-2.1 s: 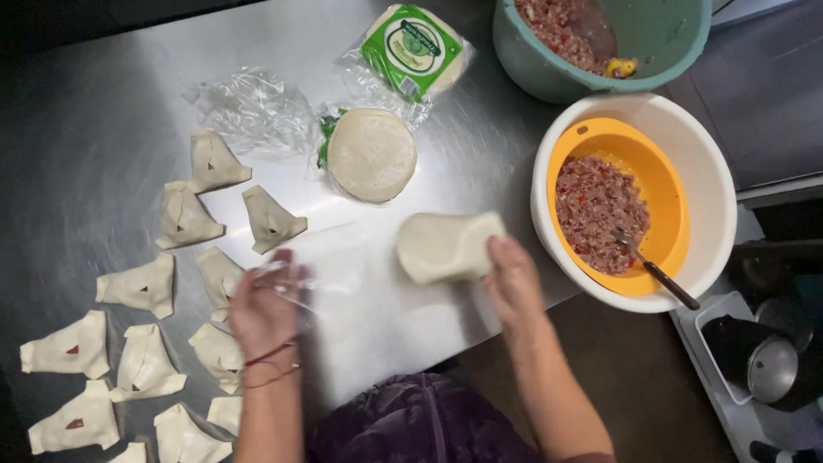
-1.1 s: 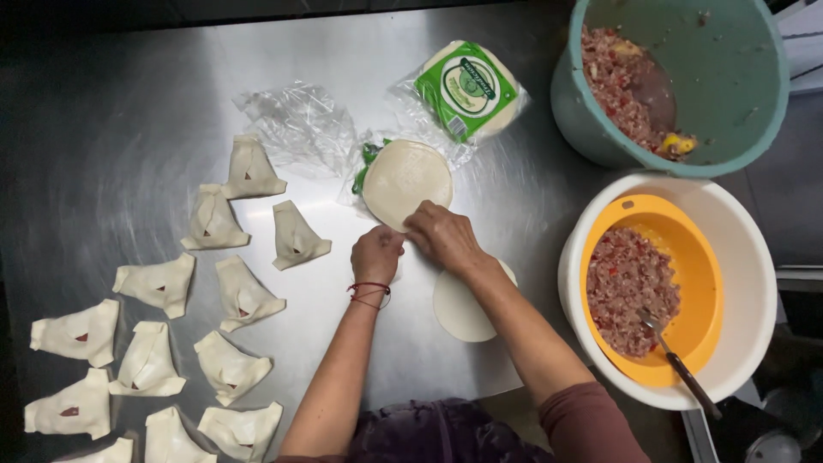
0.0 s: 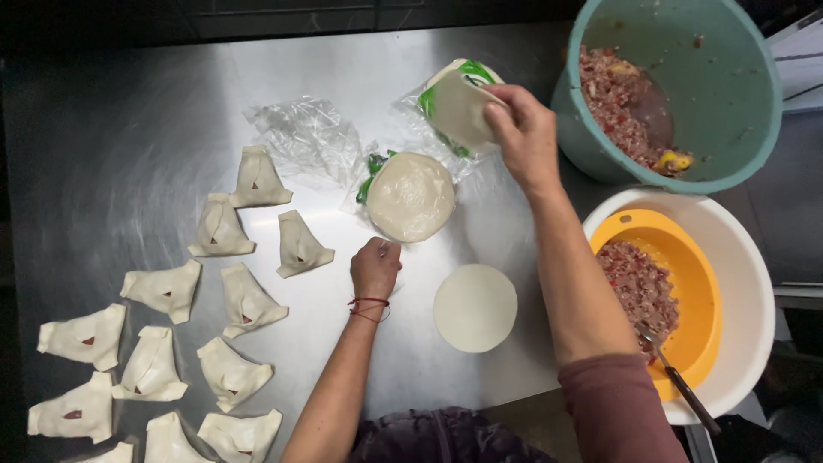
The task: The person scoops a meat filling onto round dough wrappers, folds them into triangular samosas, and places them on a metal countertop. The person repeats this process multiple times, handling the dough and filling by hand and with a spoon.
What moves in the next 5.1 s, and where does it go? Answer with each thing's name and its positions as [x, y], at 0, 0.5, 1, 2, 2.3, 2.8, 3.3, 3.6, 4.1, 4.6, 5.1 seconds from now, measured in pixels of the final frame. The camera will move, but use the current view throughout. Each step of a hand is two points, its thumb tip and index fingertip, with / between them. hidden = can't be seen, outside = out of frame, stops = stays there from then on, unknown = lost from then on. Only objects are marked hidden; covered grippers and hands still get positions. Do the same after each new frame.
round dough wrapper (samosa): [460, 111] [487, 252] [389, 340] [381, 333] stops
metal spoon with dark handle: [674, 374] [674, 374] [674, 374] [674, 374] [674, 374] [666, 348] [670, 355] [647, 354] [633, 337] [639, 352] [506, 329]
clear plastic separator sheet: [410, 197] [410, 197] [412, 198] [381, 170] [275, 17] hidden hidden hidden hidden hidden hidden
left hand: [396, 244]/[395, 251] [392, 238]/[399, 236] [401, 224]/[400, 224] [327, 151]/[335, 162] [331, 41]/[298, 27] [385, 119]/[382, 80] [629, 371]/[635, 337] [635, 377]/[636, 342] [637, 386]/[662, 347] [468, 325]/[462, 309] [465, 318]/[462, 292]
right hand: [489, 106]/[485, 92] [508, 250]/[502, 236] [422, 391]/[417, 371] [456, 365]/[454, 349] [504, 379]/[503, 363] [668, 370]/[679, 360] [675, 374]/[676, 362] [662, 371]/[662, 369] [665, 355]/[650, 350] [676, 379]/[660, 362] [514, 367]/[519, 347]

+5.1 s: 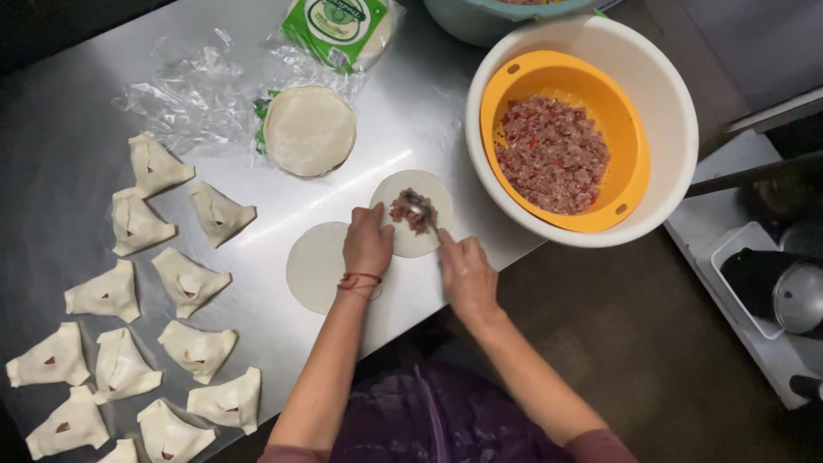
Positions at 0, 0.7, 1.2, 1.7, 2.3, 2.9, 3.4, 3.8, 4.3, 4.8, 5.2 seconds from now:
round dough wrapper (samosa): [413, 213] [413, 213] [413, 213] [413, 213] [413, 213] [413, 213] [413, 213] [411, 221] [411, 218] [412, 232] [420, 234]
metal spoon with dark handle: [432, 224] [441, 247] [608, 179] [573, 192] [536, 196] [492, 207] [590, 205] stops
left hand: [391, 227]/[382, 204] [398, 210]/[390, 207] [413, 236]/[405, 216] [408, 226]/[401, 219] [405, 234]/[394, 215] [409, 243]/[398, 230] [375, 226]/[365, 217] [366, 217]/[364, 219] [387, 220]/[382, 221] [407, 223]/[393, 227] [408, 231]/[410, 225]
right hand: [443, 254]/[441, 233] [456, 276]/[452, 254] [615, 205]/[619, 186] [581, 204]/[579, 195] [563, 213]/[560, 204] [513, 231]/[512, 216] [463, 245]/[460, 232] [437, 200]/[446, 192] [434, 204]/[436, 195] [417, 245]/[418, 228] [409, 198]/[423, 194]

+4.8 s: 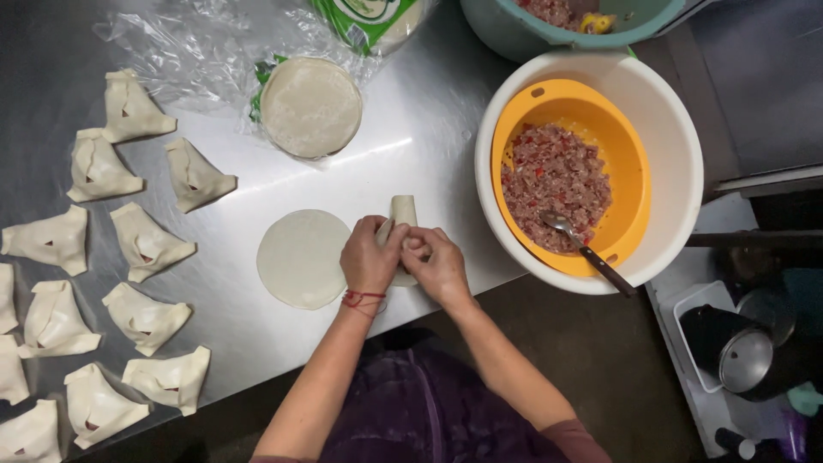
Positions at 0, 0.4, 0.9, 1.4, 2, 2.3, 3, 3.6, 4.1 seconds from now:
round dough wrapper (samosa): [404, 234] [410, 238] [409, 240] [416, 245] [416, 240] [412, 238] [428, 234] [248, 254] [229, 270]
round dough wrapper (samosa): [305, 258] [305, 258] [305, 258] [305, 258] [305, 258] [305, 258] [305, 258] [305, 258] [318, 242]
left hand: [401, 225]/[385, 226] [401, 233]/[404, 227] [400, 201]/[401, 184] [395, 224]/[403, 212] [394, 267]/[396, 248] [393, 252]/[389, 244] [430, 219]/[403, 202] [251, 238]/[234, 226] [296, 225]/[280, 213]
right hand: [406, 248]/[410, 231] [406, 198]/[420, 197] [412, 203]/[415, 185] [447, 225]/[434, 214] [406, 272]/[406, 264] [432, 254]/[435, 252] [438, 237]/[439, 224] [440, 243]/[438, 232] [356, 231]/[361, 209]

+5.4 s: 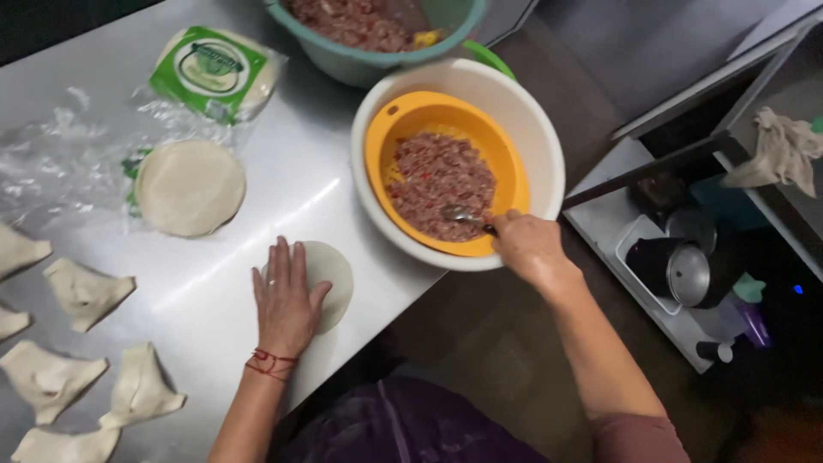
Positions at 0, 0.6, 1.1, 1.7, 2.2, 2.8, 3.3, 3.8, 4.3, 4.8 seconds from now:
metal spoon with dark handle: [486, 225] [470, 181] [446, 221] [448, 225] [318, 299] [320, 317] [448, 215] [454, 217] [458, 220] [363, 283]
left hand: [331, 284]/[300, 244] [444, 256]/[421, 217] [442, 257]/[419, 217] [302, 270]/[281, 257] [282, 294]/[277, 277] [274, 287]/[272, 283] [294, 292]/[274, 276] [429, 253]/[412, 219] [423, 250]/[406, 212] [288, 308]/[270, 296]
right hand: [497, 243]/[504, 226] [482, 191]/[468, 168] [458, 232]/[451, 218] [471, 234]/[458, 227] [338, 328]/[329, 306] [351, 343]/[340, 321] [466, 239]/[460, 216] [464, 233]/[463, 221] [476, 226]/[465, 226] [391, 295]/[382, 280]

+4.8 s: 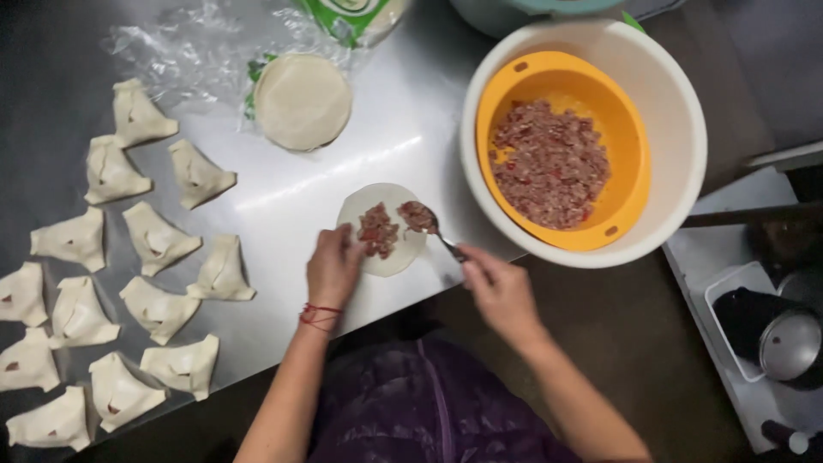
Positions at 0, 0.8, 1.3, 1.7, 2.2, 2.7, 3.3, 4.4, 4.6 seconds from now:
metal spoon with dark handle: [446, 243] [410, 265] [538, 198] [548, 192] [546, 205] [562, 197] [559, 195] [497, 235] [582, 210]
left hand: [362, 245]/[348, 229] [368, 248]/[353, 223] [365, 247]/[353, 226] [364, 235]/[354, 218] [354, 237]/[347, 222] [355, 244]/[348, 228] [356, 247]/[350, 231] [357, 247]/[357, 225] [360, 255]/[368, 223]
right hand: [469, 263]/[464, 246] [422, 295]/[421, 275] [551, 231]/[552, 208] [556, 205]/[556, 198] [571, 218]/[563, 218] [575, 211]/[577, 204] [583, 209]/[572, 213] [507, 248]/[506, 232] [590, 227]/[594, 213]

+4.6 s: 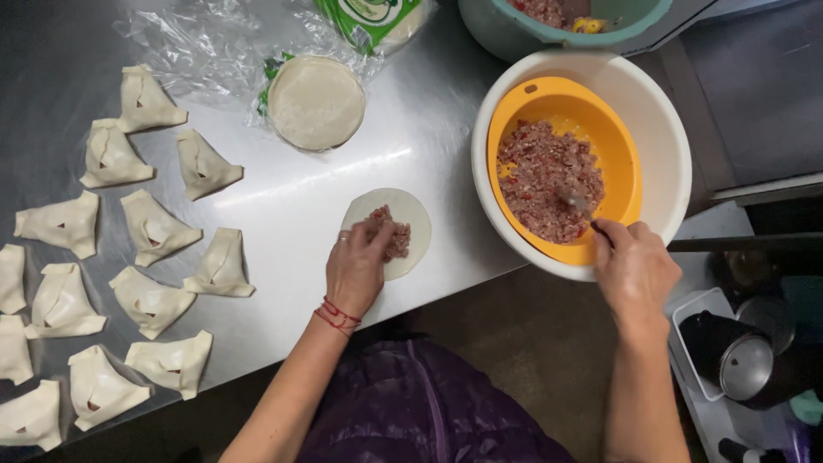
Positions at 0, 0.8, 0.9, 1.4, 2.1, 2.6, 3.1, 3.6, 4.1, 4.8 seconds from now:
metal spoon with dark handle: [590, 220] [590, 239] stops
left hand: [371, 251]/[381, 220] [344, 219]/[342, 220] [349, 224]/[340, 226] [364, 229]/[359, 228] [378, 226]/[382, 219] [362, 196]/[364, 185] [361, 233]/[370, 218] [383, 274]/[366, 244] [373, 255]/[369, 248] [386, 225]/[365, 207]
right hand: [598, 236]/[602, 224] [418, 216]/[426, 212] [415, 213]/[423, 211] [400, 234]/[403, 226] [373, 188]/[389, 186] [378, 192]/[375, 175] [413, 221]/[398, 212] [393, 271]/[391, 261] [407, 254]/[416, 246] [402, 224]/[402, 210]

